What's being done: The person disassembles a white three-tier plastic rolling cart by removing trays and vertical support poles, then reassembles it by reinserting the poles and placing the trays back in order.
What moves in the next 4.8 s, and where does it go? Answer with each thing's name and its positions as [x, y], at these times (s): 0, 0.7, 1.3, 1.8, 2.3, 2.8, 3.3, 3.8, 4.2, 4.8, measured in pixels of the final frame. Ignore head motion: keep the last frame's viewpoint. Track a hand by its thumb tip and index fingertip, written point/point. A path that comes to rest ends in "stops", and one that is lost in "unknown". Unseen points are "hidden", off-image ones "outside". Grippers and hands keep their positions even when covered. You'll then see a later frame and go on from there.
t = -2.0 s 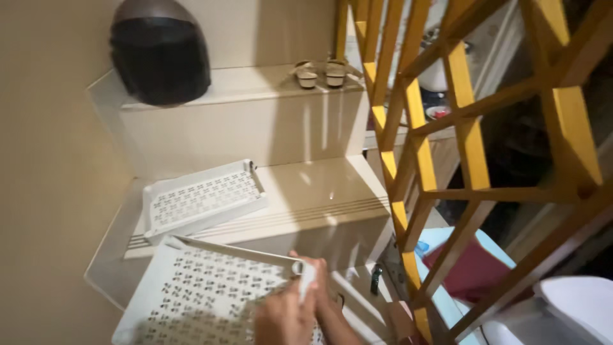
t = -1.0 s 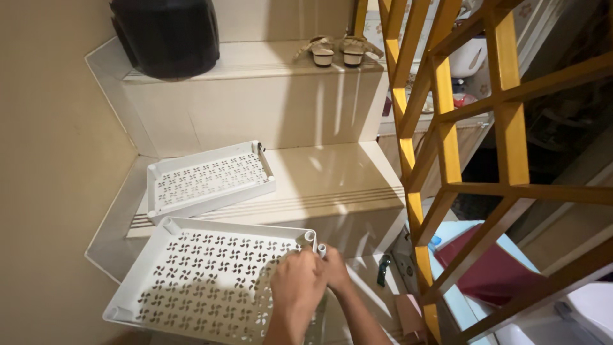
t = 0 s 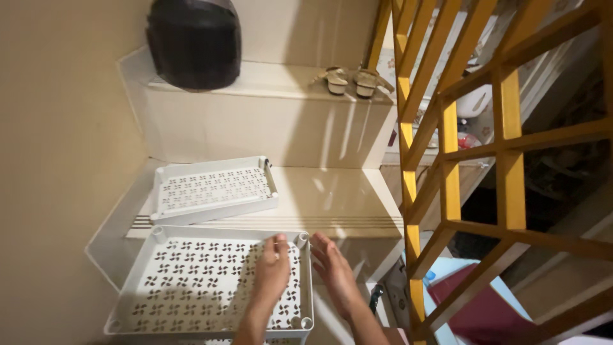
white perforated plastic tray: [216, 284] [216, 284] [216, 284] [216, 284] [235, 282] [234, 276] [230, 279] [245, 287] [248, 264] [259, 262]
left hand: [280, 238]/[279, 240] [159, 293]/[186, 266] [252, 308]/[269, 287] [310, 329]/[295, 302] [306, 326]/[306, 319] [308, 308]/[309, 304] [312, 327]/[308, 319] [157, 282]/[163, 283] [149, 263]/[169, 278] [135, 272]/[162, 278]
right hand: [333, 244]/[317, 236] [348, 274]/[331, 259] [353, 300]/[333, 285] [311, 343]/[313, 323] [307, 324]/[307, 312] [319, 324]/[313, 327] [320, 286]/[313, 289] [319, 293]/[319, 291] [337, 276]/[332, 272] [363, 278]/[356, 269]

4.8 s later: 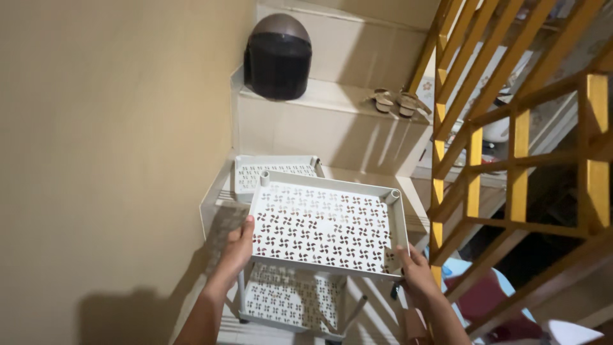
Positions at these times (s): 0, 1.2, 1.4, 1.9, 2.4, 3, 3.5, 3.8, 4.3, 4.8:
white perforated plastic tray: [328, 225] [335, 222] [335, 212] [332, 236] [326, 231] [313, 174] [358, 184] [371, 205] [371, 213] [365, 205]
left hand: [251, 218]/[258, 228] [253, 219]/[254, 228] [252, 204]/[255, 216] [249, 234]/[256, 245] [249, 228]/[259, 246] [249, 169]/[257, 182] [303, 172]/[307, 184] [322, 188]/[324, 202] [324, 197]/[327, 209] [328, 197]/[322, 205]
right hand: [399, 247]/[393, 243] [414, 244]/[407, 240] [412, 232]/[406, 232] [411, 260]/[402, 254] [397, 249]/[390, 246] [375, 181]/[372, 183] [412, 197]/[410, 198] [424, 222]/[420, 224] [421, 228]/[422, 236] [417, 220]/[419, 217]

